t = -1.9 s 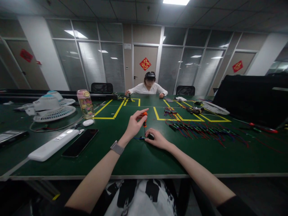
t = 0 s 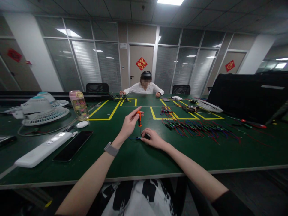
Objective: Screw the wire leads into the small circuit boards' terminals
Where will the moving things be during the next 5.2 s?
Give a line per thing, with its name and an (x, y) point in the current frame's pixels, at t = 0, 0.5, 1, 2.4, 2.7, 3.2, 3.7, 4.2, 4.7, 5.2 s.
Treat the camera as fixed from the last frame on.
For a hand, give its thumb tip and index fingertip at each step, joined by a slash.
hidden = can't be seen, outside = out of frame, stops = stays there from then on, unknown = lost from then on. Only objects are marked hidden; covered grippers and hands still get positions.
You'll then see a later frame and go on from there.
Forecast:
left hand: (140, 114)/(142, 108) (140, 115)/(141, 108) (139, 114)/(142, 108) (142, 116)/(142, 110) (140, 114)/(142, 108) (141, 115)/(142, 110) (141, 116)/(143, 109) (139, 117)/(142, 108) (143, 119)/(146, 109) (144, 120)/(147, 111)

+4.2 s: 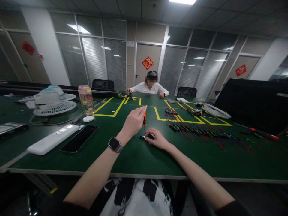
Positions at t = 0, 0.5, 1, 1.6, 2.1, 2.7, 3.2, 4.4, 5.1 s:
left hand: (145, 116)/(149, 107) (149, 118)/(152, 109) (150, 119)/(154, 111) (151, 120)/(152, 111) (151, 119)/(150, 110) (149, 118)/(148, 112) (148, 117)/(146, 112) (148, 115)/(150, 109) (149, 116)/(150, 109)

